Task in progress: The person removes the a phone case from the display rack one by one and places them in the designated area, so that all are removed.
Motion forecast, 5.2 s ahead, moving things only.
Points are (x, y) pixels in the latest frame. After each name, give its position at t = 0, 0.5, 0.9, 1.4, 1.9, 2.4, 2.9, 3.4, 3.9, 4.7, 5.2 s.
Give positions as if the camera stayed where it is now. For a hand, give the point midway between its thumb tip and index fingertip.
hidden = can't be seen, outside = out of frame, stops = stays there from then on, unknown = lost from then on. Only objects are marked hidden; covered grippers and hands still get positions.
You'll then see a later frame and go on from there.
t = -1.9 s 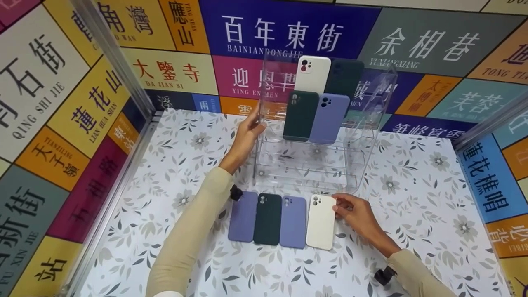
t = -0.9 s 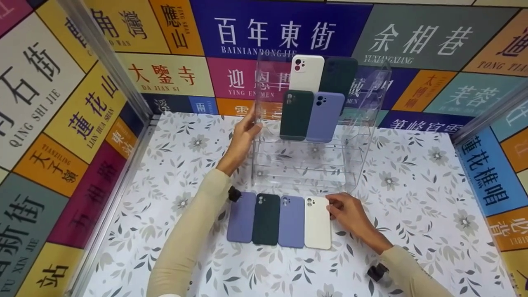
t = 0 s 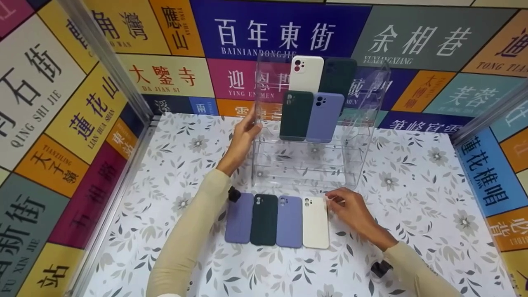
purple phone case: (325, 118) (325, 118) (325, 118) (325, 118) (325, 118) (325, 118) (325, 118) (325, 118) (325, 118) (338, 122) (344, 141)
right hand: (333, 195) (342, 180) (353, 164) (357, 147) (361, 129) (360, 114) (353, 105) (347, 98) (345, 99) (360, 104) (366, 123)

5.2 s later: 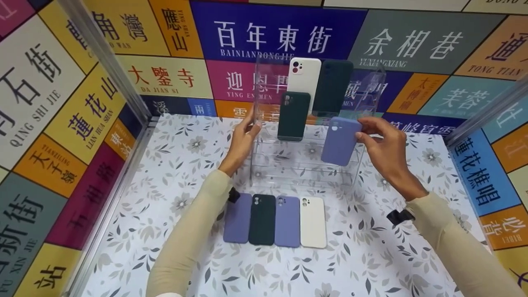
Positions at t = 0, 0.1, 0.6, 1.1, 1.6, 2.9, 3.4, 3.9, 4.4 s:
purple phone case: (341, 141) (342, 146) (348, 166) (347, 187) (344, 203) (338, 223) stops
right hand: (362, 123) (363, 129) (368, 148) (366, 168) (362, 182) (350, 199) (350, 197) (352, 182) (356, 162)

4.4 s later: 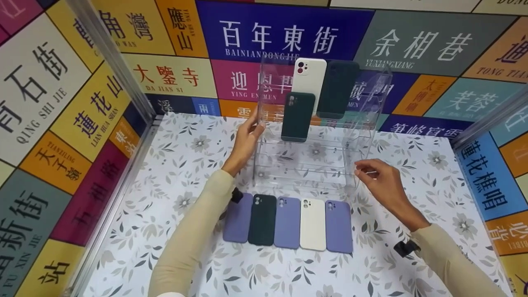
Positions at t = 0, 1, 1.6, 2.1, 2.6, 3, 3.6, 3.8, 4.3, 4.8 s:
dark green phone case: (298, 116) (298, 116) (298, 116) (298, 116) (298, 117) (298, 117) (307, 115) (313, 117) (331, 128) (347, 144)
right hand: (360, 163) (347, 127) (334, 115) (322, 107) (318, 98) (316, 98) (327, 97) (334, 100) (354, 112) (371, 127)

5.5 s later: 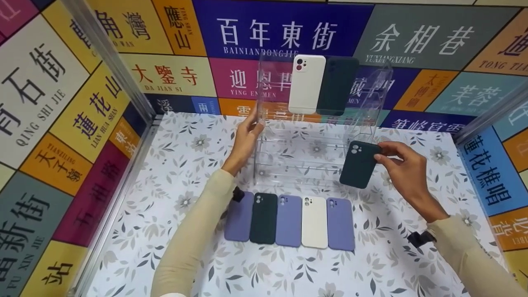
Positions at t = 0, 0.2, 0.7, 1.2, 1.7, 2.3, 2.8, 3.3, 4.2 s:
dark green phone case: (360, 164) (364, 167) (370, 180) (371, 197) (370, 212) (367, 221) (365, 225) (360, 225) (358, 226)
right hand: (383, 146) (387, 150) (391, 161) (391, 177) (388, 189) (382, 197) (379, 201) (374, 201) (375, 194)

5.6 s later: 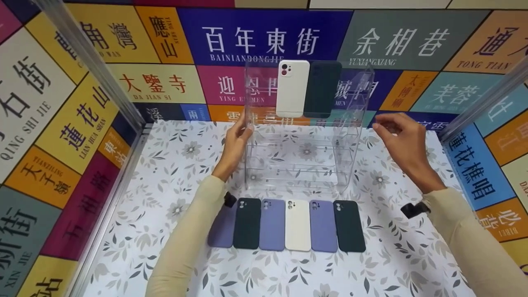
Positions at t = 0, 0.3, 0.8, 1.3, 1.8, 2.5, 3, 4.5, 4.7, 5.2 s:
dark teal phone case: (323, 88) (323, 88) (323, 88) (323, 88) (322, 88) (323, 90) (332, 87) (359, 137) (360, 144) (361, 164)
right hand: (379, 118) (370, 104) (356, 87) (351, 77) (342, 69) (343, 69) (355, 69) (382, 119) (384, 124) (382, 144)

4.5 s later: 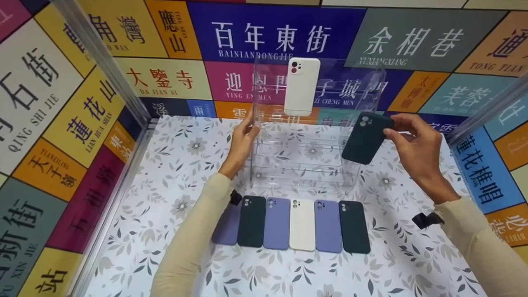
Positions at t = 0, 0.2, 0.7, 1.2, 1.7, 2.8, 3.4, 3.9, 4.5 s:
dark teal phone case: (367, 138) (369, 144) (368, 164) (373, 180) (376, 198) (380, 221) (379, 226) stops
right hand: (392, 120) (394, 125) (390, 145) (394, 160) (395, 177) (392, 195) (391, 201) stops

